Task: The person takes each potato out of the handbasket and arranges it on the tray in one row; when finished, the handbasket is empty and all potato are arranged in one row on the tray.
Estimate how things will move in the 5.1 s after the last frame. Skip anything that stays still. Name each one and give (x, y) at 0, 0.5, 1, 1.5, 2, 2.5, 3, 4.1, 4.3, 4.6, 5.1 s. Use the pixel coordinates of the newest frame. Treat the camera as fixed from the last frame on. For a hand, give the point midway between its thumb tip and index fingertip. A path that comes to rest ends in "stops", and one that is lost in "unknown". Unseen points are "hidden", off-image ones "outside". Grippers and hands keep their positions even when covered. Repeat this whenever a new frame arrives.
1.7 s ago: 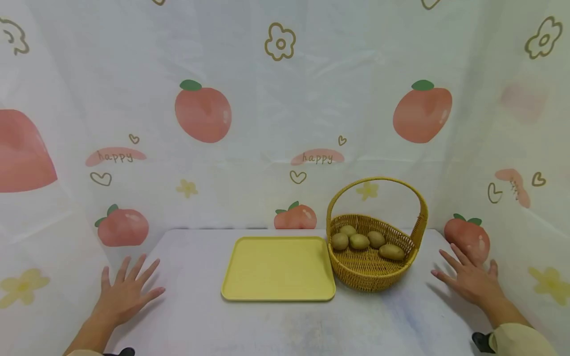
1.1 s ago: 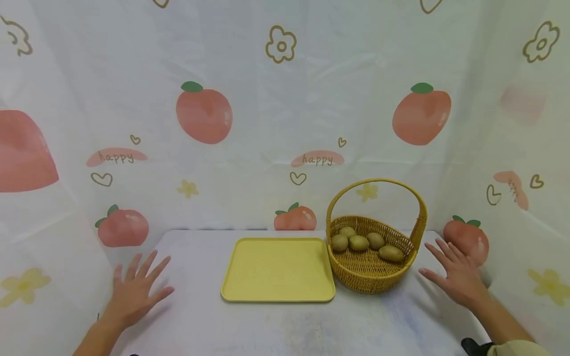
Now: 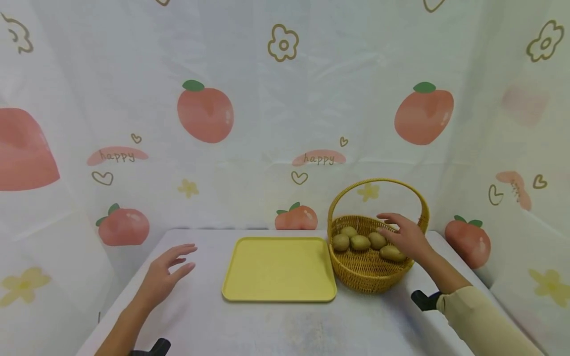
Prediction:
brown potato: (360, 243) (360, 243) (360, 243) (356, 248) (354, 240) (352, 238) (329, 248) (256, 278) (248, 274) (241, 273) (236, 272)
left hand: (191, 257) (207, 259) (218, 275) (219, 282) (221, 287) stops
right hand: (377, 224) (358, 220) (350, 236) (353, 252) (350, 243) (347, 242) (318, 251) (249, 284) (240, 280) (231, 278) (228, 277)

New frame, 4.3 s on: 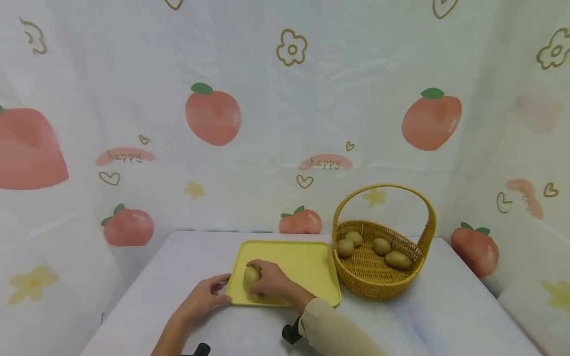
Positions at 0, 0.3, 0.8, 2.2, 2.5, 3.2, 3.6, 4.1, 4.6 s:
brown potato: (252, 277) (245, 276) (240, 275) stops
right hand: (244, 283) (235, 281) (232, 279) (296, 262) (320, 250) (353, 233) (349, 232) (340, 241) (347, 255)

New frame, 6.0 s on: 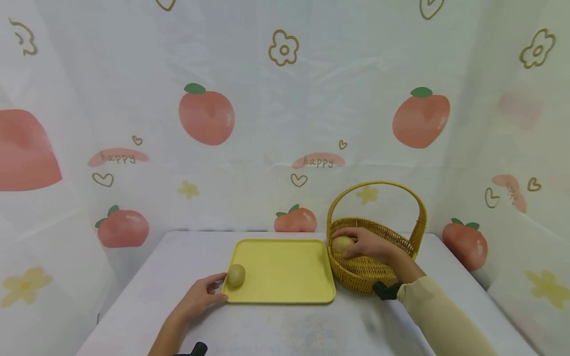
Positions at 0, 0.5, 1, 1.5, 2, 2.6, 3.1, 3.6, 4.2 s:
brown potato: (343, 245) (327, 258) (299, 264) (278, 271) (261, 272) (253, 275) stops
right hand: (336, 249) (317, 261) (291, 270) (269, 278) (252, 277) (245, 279) (254, 273) (286, 265) (332, 236)

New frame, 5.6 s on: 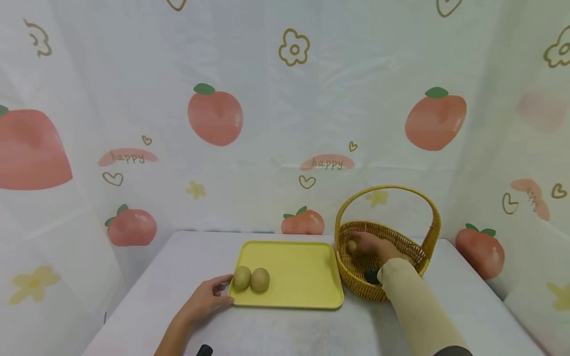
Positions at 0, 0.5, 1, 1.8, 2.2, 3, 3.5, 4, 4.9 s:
brown potato: (352, 245) (351, 244) (356, 236) (338, 258) (312, 264) (280, 279) stops
right hand: (349, 249) (347, 247) (348, 237) (329, 261) (304, 266) (273, 281) (272, 279) (287, 269) (346, 228)

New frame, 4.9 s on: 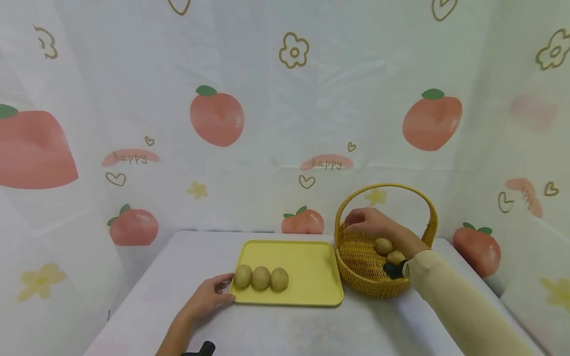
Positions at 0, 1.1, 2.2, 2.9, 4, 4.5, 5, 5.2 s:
brown potato: (384, 246) (384, 246) (358, 244) (359, 243) (310, 275) (298, 279) stops
right hand: (345, 226) (362, 241) (353, 251) (351, 247) (301, 281) (290, 280) (290, 279) (293, 277)

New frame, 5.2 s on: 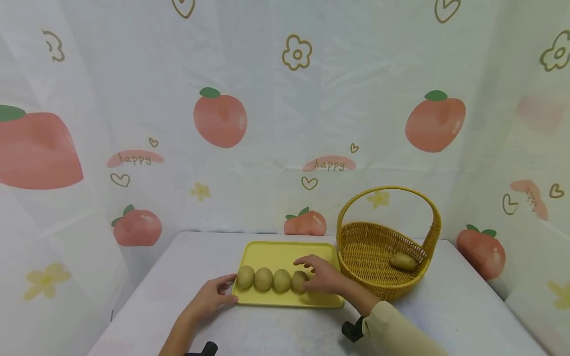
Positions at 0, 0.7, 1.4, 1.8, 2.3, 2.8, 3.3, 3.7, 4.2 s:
long brown potato: (403, 262) (403, 262) (403, 262) (403, 262) (397, 261) (387, 265) (384, 266) (377, 262) (364, 257)
right hand: (295, 278) (337, 254) (370, 239) (382, 244) (384, 258) (380, 269) (378, 273) (371, 267) (356, 262)

